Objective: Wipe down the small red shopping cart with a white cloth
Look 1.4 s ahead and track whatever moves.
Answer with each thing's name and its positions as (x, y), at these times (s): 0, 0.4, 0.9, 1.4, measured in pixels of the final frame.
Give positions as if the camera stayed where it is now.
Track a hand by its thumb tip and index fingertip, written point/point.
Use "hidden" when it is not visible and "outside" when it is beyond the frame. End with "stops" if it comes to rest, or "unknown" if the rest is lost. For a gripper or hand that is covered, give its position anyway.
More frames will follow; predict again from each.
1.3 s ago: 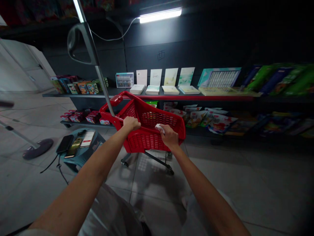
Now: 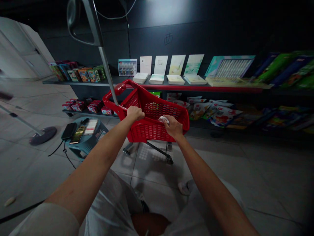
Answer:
white cloth: (164, 120) (164, 120) (165, 122) (157, 116)
right hand: (164, 119)/(164, 115) (165, 121)/(164, 116) (168, 124)/(166, 121) (158, 122)/(156, 116)

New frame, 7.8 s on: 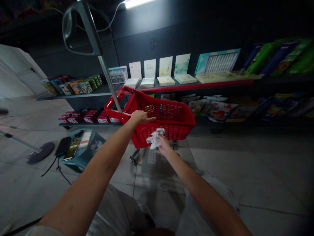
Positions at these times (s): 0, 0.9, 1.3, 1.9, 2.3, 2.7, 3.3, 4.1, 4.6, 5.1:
small red shopping cart: (153, 120) (149, 121) (146, 122) (144, 121) (142, 122) (138, 122) (135, 123) (140, 124) (141, 126) (141, 129)
white cloth: (156, 138) (168, 125) (165, 130) (166, 133) (159, 136) (152, 139) (149, 142) (142, 151) (151, 155) (151, 156)
left hand: (156, 119)/(145, 120) (150, 121)/(139, 122) (140, 119)/(133, 122) (132, 118)/(127, 107) (135, 122)/(121, 115) (130, 123)/(125, 117) (124, 124)/(113, 114) (125, 123)/(115, 113) (124, 119)/(120, 114) (123, 122)/(122, 120)
right hand: (157, 134)/(158, 133) (166, 127)/(167, 122) (166, 130)/(166, 127) (168, 132)/(168, 132) (160, 135)/(160, 135) (155, 138)/(154, 138) (152, 141)/(152, 141) (145, 150)/(144, 149) (155, 153)/(153, 152) (155, 154)/(154, 154)

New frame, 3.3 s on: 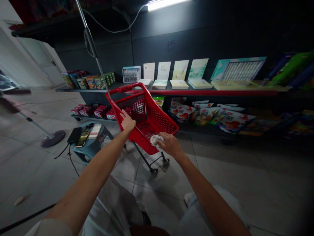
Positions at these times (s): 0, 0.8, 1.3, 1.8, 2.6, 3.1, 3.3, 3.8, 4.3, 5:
small red shopping cart: (144, 121) (148, 122) (149, 125) (150, 128) (150, 133) (150, 135) (151, 136) (153, 137) (150, 140) (151, 141)
white cloth: (156, 141) (148, 149) (156, 153) (157, 154) (158, 165) (159, 169) (160, 169) (157, 151) (136, 107) (146, 106)
left hand: (133, 121)/(123, 111) (134, 120)/(125, 109) (133, 116)/(130, 111) (132, 119)/(131, 117) (132, 118)/(129, 114) (131, 121)/(129, 117) (131, 121)/(129, 118) (133, 125)/(132, 117) (131, 126)/(131, 117) (130, 127)/(130, 118)
right hand: (158, 140)/(159, 140) (151, 148)/(150, 147) (161, 153)/(159, 151) (161, 153)/(160, 153) (161, 161)/(162, 163) (162, 165)/(163, 167) (162, 166)/(163, 167) (161, 151)/(157, 146) (138, 112)/(135, 107) (146, 110)/(144, 107)

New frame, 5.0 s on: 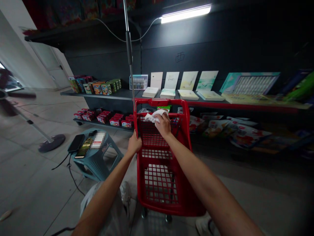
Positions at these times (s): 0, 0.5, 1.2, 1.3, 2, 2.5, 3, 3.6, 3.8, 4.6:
small red shopping cart: (163, 157) (161, 157) (160, 152) stops
white cloth: (156, 116) (163, 132) (167, 113) (164, 122) (163, 119) (163, 122) (165, 120) (160, 127) (159, 128) (157, 128)
right hand: (157, 121)/(154, 118) (163, 136)/(162, 134) (168, 119)/(167, 115) (164, 125)/(165, 121) (167, 121)/(167, 116) (166, 124)/(169, 121) (170, 121)/(171, 118) (165, 128)/(163, 124) unknown

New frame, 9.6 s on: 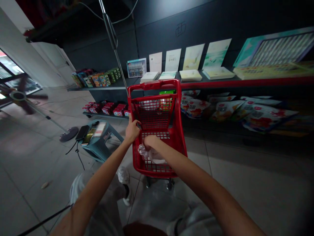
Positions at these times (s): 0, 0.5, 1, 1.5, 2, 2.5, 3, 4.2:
small red shopping cart: (157, 130) (152, 131) (151, 130) (152, 129) (150, 130) stops
white cloth: (148, 153) (137, 162) (132, 159) (149, 161) (137, 156) (139, 158) (135, 157) (158, 138)
left hand: (136, 127)/(141, 125) (130, 126)/(131, 117) (128, 125)/(130, 117) (130, 124)/(133, 118) (130, 133)/(132, 126) (131, 140)/(130, 128) (129, 144)/(132, 132) (129, 140)/(133, 130)
right hand: (146, 150)/(144, 147) (144, 169)/(144, 168) (136, 164)/(135, 164) (155, 161)/(155, 163) (144, 161)/(142, 161) (143, 161)/(142, 162) (140, 161)/(140, 163) (164, 137)/(159, 138)

